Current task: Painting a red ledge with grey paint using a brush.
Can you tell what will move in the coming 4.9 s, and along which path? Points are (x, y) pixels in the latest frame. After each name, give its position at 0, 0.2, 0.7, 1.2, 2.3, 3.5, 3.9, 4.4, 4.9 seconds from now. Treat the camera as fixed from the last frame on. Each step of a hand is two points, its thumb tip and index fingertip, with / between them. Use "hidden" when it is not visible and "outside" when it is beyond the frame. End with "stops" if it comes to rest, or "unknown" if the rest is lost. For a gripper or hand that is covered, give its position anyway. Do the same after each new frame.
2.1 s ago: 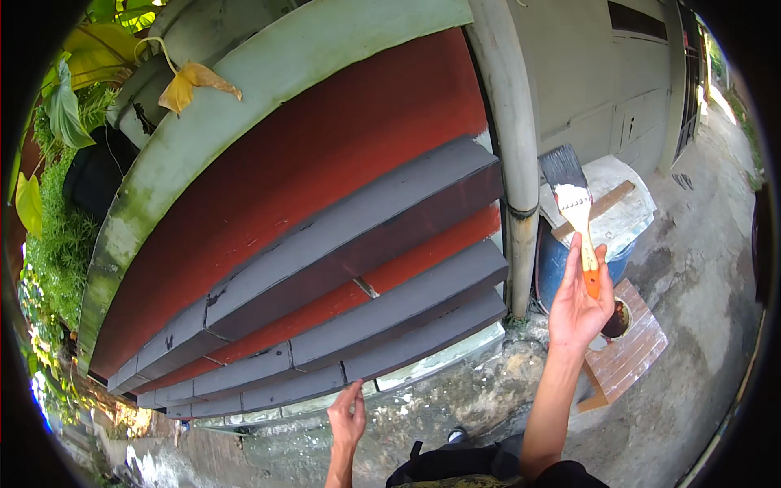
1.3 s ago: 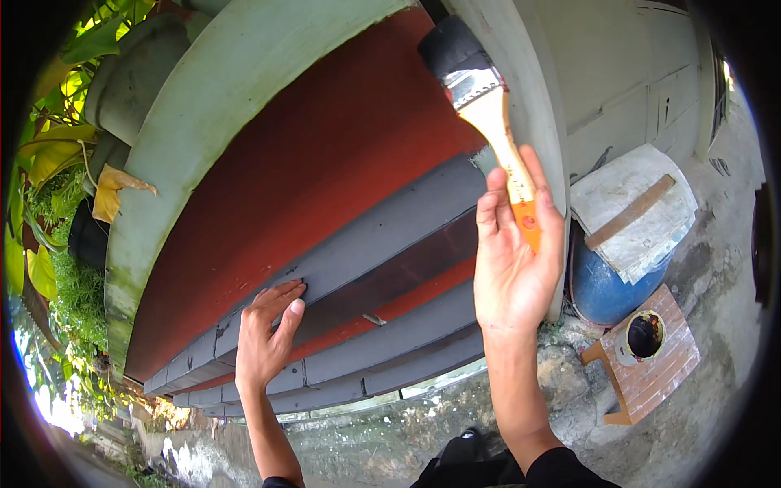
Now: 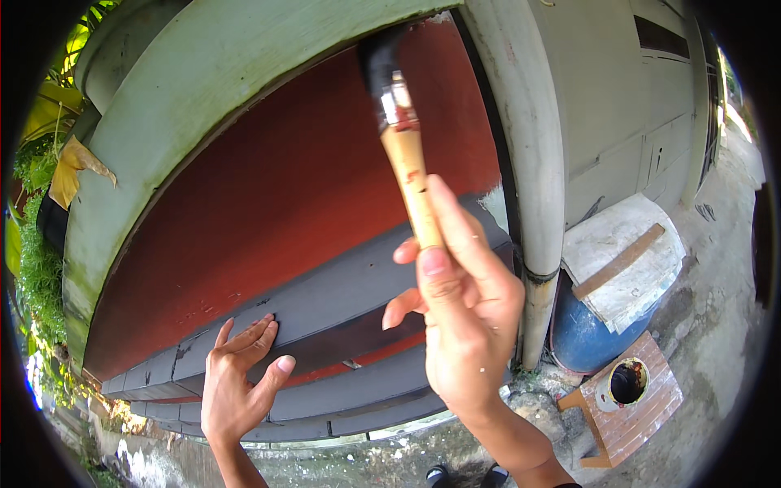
paintbrush with orange-tipped wooden handle: (404, 146) (336, 208) (363, 209) (341, 220) (461, 152) (429, 124) (436, 140) (392, 142) (319, 165)
right hand: (433, 248)/(429, 187) (401, 282)/(389, 221) (424, 278)/(412, 218) (412, 283)/(393, 230) (489, 249)/(487, 194) (489, 170)/(454, 132) (489, 188)/(451, 154) (467, 182)/(430, 153) (371, 212)/(351, 176)

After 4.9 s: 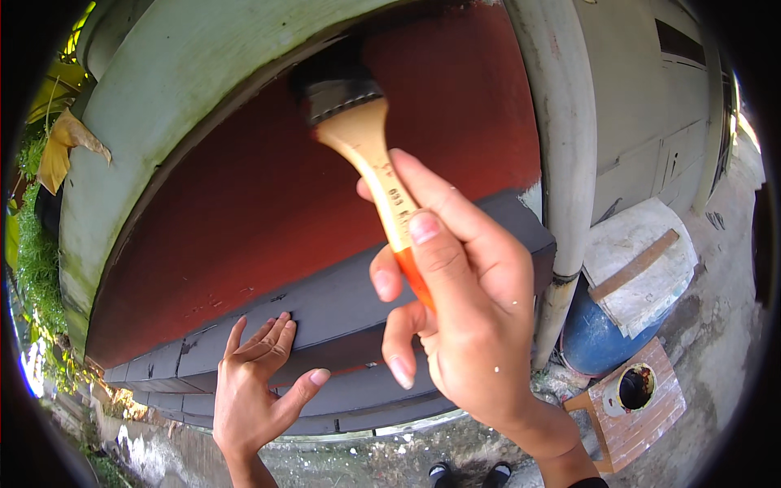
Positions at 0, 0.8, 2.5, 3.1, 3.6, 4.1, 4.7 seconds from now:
paintbrush with orange-tipped wooden handle: (364, 146) (401, 174) (399, 153) (368, 154) (403, 185) (407, 204) (411, 177)
right hand: (431, 205)/(396, 161) (461, 264)/(445, 182) (435, 228)/(413, 164) (386, 231)/(377, 165) (404, 268)/(415, 192) (409, 303)/(422, 219) (420, 291)/(431, 191)

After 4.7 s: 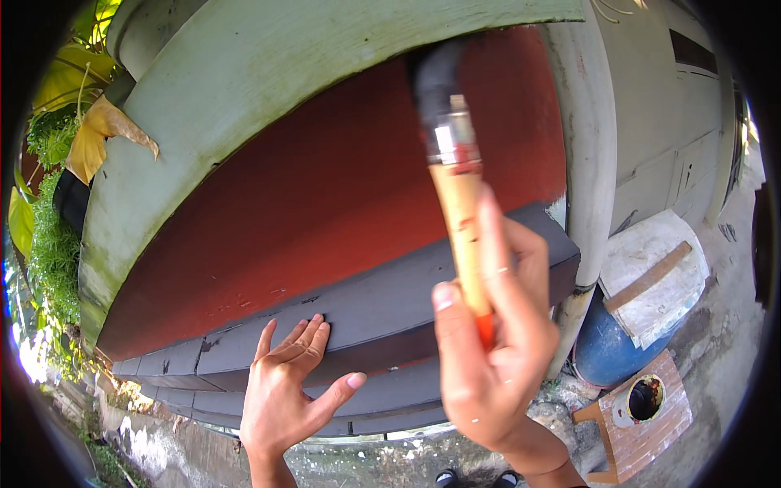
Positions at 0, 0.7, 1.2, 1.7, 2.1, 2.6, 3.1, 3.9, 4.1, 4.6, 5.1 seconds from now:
paintbrush with orange-tipped wooden handle: (458, 189) (481, 171) (491, 172) (351, 247) (521, 164) (389, 228) (364, 245) (546, 156) (394, 216) (567, 140) (325, 254)
right hand: (461, 295)/(477, 204) (511, 267)/(502, 175) (516, 267)/(514, 177) (424, 317)/(386, 246) (537, 259)/(540, 168) (454, 308)/(424, 228) (445, 314)/(417, 236) (518, 264)/(541, 179) (441, 305)/(427, 212) (546, 232)/(565, 152) (399, 320)/(367, 245)

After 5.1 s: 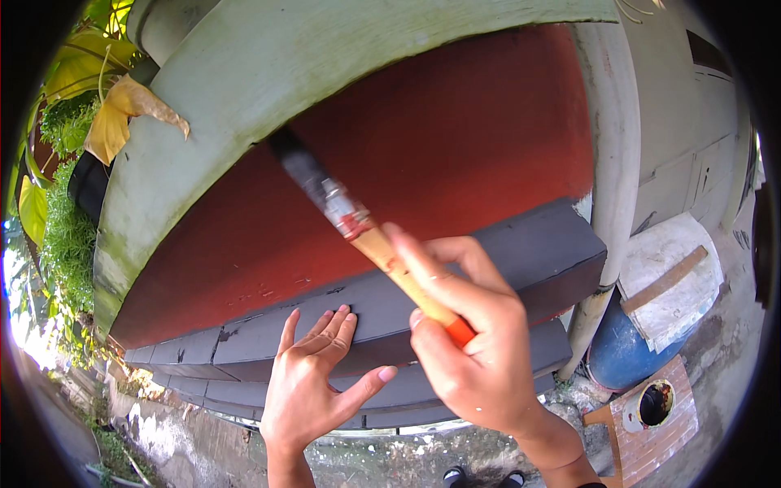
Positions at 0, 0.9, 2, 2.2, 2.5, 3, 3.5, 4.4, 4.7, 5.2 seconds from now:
paintbrush with orange-tipped wooden handle: (370, 242) (457, 158) (356, 208) (324, 245) (291, 255) (332, 258) (305, 266) (345, 242) (543, 192) (489, 182)
left hand: (396, 375)/(349, 322) (398, 374)/(355, 319) (393, 376)/(357, 325) (383, 379)/(359, 327) (382, 384)/(363, 340) (391, 375)/(358, 322) (387, 379)/(365, 323) (403, 374)/(362, 324) (409, 371)/(362, 319) (406, 357)/(366, 312)
right hand: (442, 311)/(415, 233) (493, 243)/(476, 157) (377, 294)/(378, 213) (363, 313)/(363, 234) (331, 317)/(326, 237) (374, 325)/(366, 248) (350, 322)/(328, 260) (393, 308)/(389, 228) (523, 276)/(547, 198) (490, 261)/(512, 179)

